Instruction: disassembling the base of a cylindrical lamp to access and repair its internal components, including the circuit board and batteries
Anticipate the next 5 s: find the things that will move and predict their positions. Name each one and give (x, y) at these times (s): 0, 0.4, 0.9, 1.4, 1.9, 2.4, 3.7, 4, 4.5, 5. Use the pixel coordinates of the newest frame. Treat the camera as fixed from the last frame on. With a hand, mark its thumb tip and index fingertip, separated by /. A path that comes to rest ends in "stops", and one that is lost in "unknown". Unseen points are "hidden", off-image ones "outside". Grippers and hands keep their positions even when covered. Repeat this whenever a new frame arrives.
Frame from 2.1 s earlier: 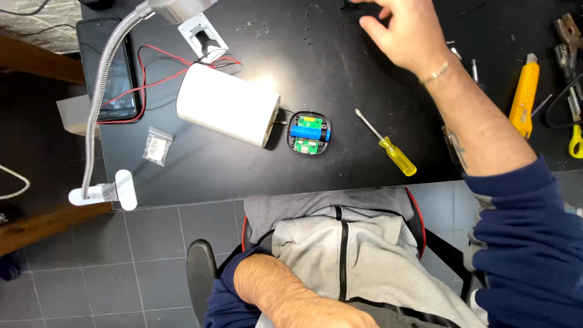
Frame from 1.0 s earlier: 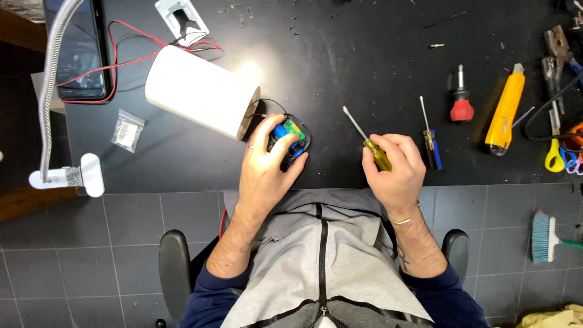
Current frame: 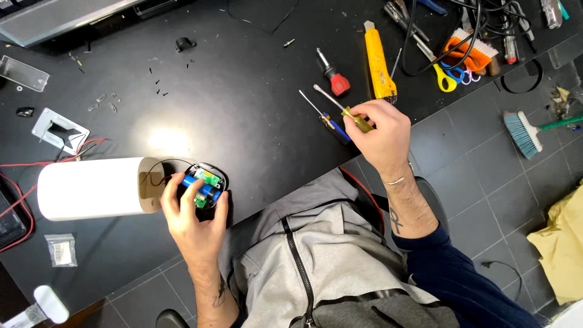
black lamp base with green circuit board and blue battery: (203, 186) (204, 188) (205, 185) (205, 181) (203, 180) (201, 180) (195, 178) (193, 175) stops
blue-handled screwdriver: (325, 118) (325, 118) (307, 126) hidden hidden hidden hidden hidden hidden hidden
left hand: (225, 190)/(203, 181) (222, 191)/(197, 180) (212, 197)/(185, 184) (211, 199)/(208, 185) (206, 200)/(205, 188) (205, 199)/(206, 187) (197, 202)/(200, 184) stops
right hand: (349, 112)/(352, 110) (341, 115)/(345, 116) (318, 132)/(311, 123) (228, 192)/(228, 195) (206, 195)/(224, 188) (225, 191)/(230, 193) (237, 185)/(202, 173) (219, 191)/(219, 195) (224, 194)/(226, 199) (211, 199)/(210, 200)

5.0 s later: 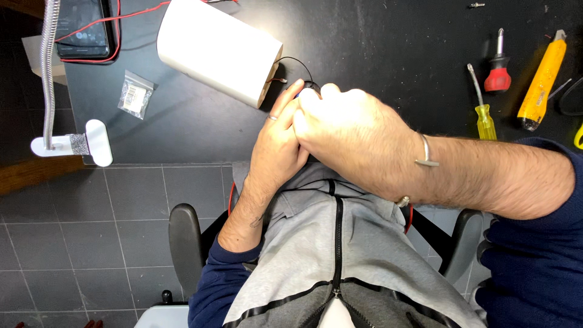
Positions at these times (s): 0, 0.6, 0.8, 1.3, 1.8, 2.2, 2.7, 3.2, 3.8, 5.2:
black lamp base with green circuit board and blue battery: (311, 88) (309, 92) (307, 92) (310, 106) (313, 105) (301, 99) (299, 104) (298, 103) (316, 108) (316, 108)
blue-handled screwdriver: hidden hidden hidden hidden (386, 124) (402, 129) (400, 130) (400, 131) (403, 131) (397, 131)
left hand: (311, 124)/(315, 105) (313, 122)/(319, 108) (313, 123)/(316, 111) (321, 125)/(321, 110) (332, 121)/(323, 117) (325, 119)/(323, 114) (317, 123)/(318, 119) (315, 123)/(316, 117) (335, 16)/(339, 15) (314, 95)/(318, 93)
right hand: (325, 127)/(323, 127) (333, 127)/(333, 130) (331, 125)/(331, 123) (359, 112)/(360, 121) (377, 128)/(383, 121) (392, 125)/(402, 120) (393, 125)/(400, 122) (392, 125)/(398, 123) (399, 127)/(402, 127) (392, 130)/(394, 130)

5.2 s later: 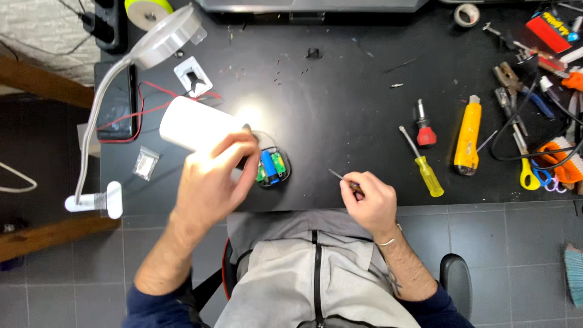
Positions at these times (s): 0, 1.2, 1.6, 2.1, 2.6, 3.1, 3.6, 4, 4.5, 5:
left hand: (258, 157)/(260, 156) (259, 193)/(260, 182) (259, 192)/(261, 181) (265, 188)/(256, 164) (266, 184)/(258, 154) (265, 183)/(259, 154) (264, 183)/(259, 155) (268, 185)/(260, 154) (259, 190)/(254, 165) (257, 189)/(257, 175)
right hand: (344, 182)/(345, 181) (266, 185)/(264, 191) (258, 188)/(268, 192) (262, 191)/(278, 192) (272, 183)/(276, 192) (276, 187)/(280, 196) (270, 191)/(279, 194) (267, 190)/(278, 188) (268, 185)/(268, 187) (247, 191)/(266, 188)

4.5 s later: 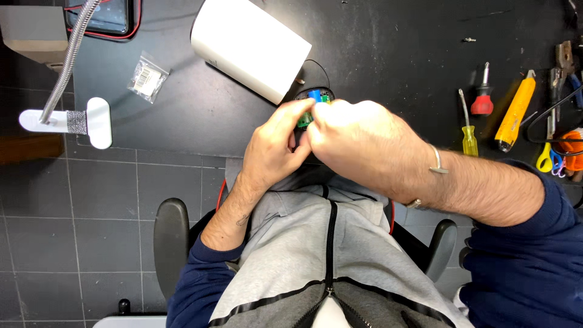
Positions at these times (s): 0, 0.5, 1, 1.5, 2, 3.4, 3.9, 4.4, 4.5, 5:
blue-handled screwdriver: hidden hidden hidden hidden (349, 129) (391, 135) stops
left hand: (308, 134)/(313, 102) (305, 132)/(311, 116) (304, 133)/(307, 127) (308, 130)/(307, 125) (309, 124)/(313, 118) (311, 125)/(314, 125) stops
right hand: (335, 130)/(333, 133) (310, 134)/(334, 134) (332, 136)/(326, 142) (333, 135)/(327, 140) (379, 138)/(367, 140) (389, 133)/(401, 131) stops

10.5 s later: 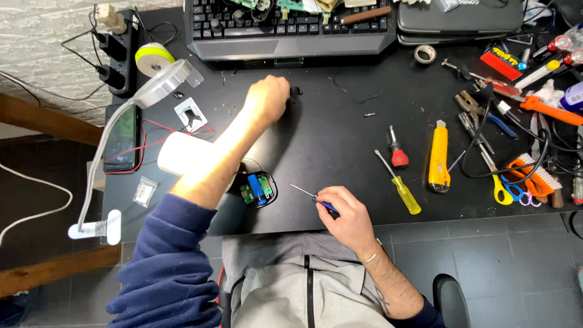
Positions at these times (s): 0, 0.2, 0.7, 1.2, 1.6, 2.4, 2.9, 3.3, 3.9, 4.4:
left hand: (279, 97)/(279, 101) (283, 102)/(288, 99) (268, 234)/(293, 230) (284, 249)/(308, 250) (273, 243)/(287, 238) (255, 207)/(240, 188) (262, 206)/(241, 179) (260, 208)/(248, 189) (260, 200)/(263, 198) (261, 202)/(264, 202)

